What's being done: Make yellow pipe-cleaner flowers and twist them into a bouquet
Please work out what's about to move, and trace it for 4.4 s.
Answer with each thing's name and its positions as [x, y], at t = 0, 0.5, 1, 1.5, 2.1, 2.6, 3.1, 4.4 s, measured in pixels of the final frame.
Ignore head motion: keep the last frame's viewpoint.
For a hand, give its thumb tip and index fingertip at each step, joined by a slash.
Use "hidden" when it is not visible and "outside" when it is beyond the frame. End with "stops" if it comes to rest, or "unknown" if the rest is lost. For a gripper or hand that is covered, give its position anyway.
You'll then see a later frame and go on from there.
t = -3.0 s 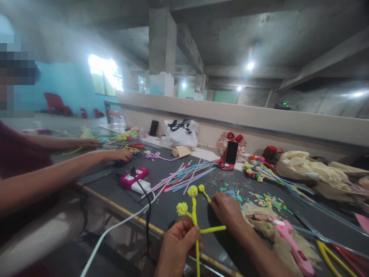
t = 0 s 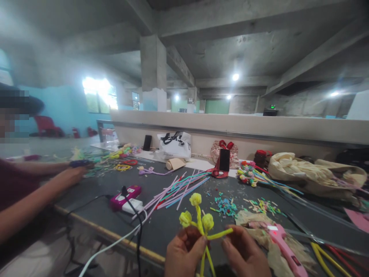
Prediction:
yellow pipe-cleaner flower bouquet: [201, 227] [206, 233] [207, 234] [205, 232] [203, 229] [201, 227] [206, 231] [215, 239]
left hand: [209, 235]/[202, 238] [215, 242]/[209, 239] [215, 244]/[212, 239] [212, 244]/[208, 243] [208, 240]/[202, 239] [204, 240]/[200, 240] [207, 245]/[202, 243] [219, 251]/[213, 249]
right hand: [225, 241]/[226, 231] [212, 246]/[208, 238] [214, 239]/[210, 232] [212, 242]/[208, 236] [216, 241]/[215, 242] [208, 261]/[204, 263] [218, 259]/[216, 265] [218, 247]/[214, 248]

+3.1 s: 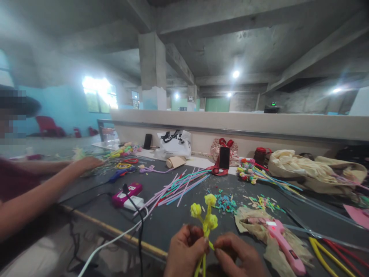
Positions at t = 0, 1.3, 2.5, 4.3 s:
yellow pipe-cleaner flower bouquet: [205, 226] [213, 234] [213, 234] [218, 237]
left hand: [206, 240]/[200, 238] [217, 245]/[211, 243] [214, 247]/[210, 237] [228, 271]/[220, 256]
right hand: [217, 253]/[214, 259] [216, 241]/[212, 242] [227, 265]/[216, 254] [231, 263]/[235, 276]

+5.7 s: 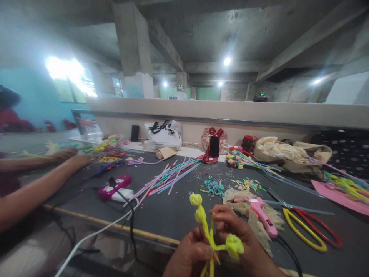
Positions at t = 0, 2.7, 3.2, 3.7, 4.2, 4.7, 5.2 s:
yellow pipe-cleaner flower bouquet: [211, 239] [213, 233] [212, 222] [217, 220] [220, 219] [220, 221] [211, 222]
right hand: [222, 237]/[215, 225] [218, 245]/[217, 252] unknown

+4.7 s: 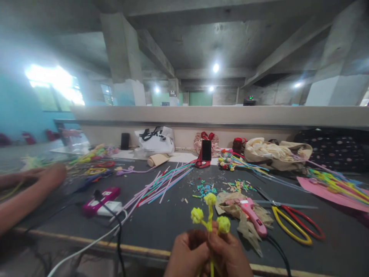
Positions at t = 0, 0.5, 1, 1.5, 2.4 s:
yellow pipe-cleaner flower bouquet: [210, 226] [201, 229] [201, 232] [202, 236] [202, 236]
left hand: [217, 239]/[213, 247] [205, 237]/[207, 238] [206, 243]/[206, 244] [207, 249]/[207, 250] [201, 240]/[203, 253]

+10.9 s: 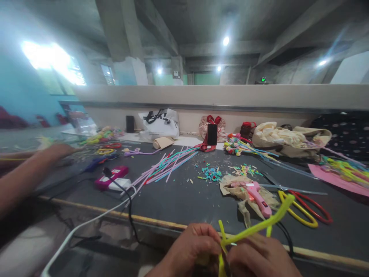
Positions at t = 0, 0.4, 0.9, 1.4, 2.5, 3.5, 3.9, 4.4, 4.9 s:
yellow pipe-cleaner flower bouquet: [229, 242] [231, 257] [237, 254] [230, 230] [240, 250] [226, 238] [226, 238] [229, 221] [227, 230]
left hand: [217, 252]/[219, 249] outside/[230, 276] outside [221, 245]/[222, 242] outside [224, 259]/[224, 263] [215, 230]/[218, 232] [214, 232]/[218, 237] [222, 250]/[225, 254]
right hand: [234, 256]/[232, 267] [230, 268]/[219, 270] outside [228, 239]/[229, 246] [231, 274]/[231, 274] [230, 254]/[223, 253] [223, 238]/[234, 243] [218, 231]/[223, 237] [223, 247]/[216, 233]

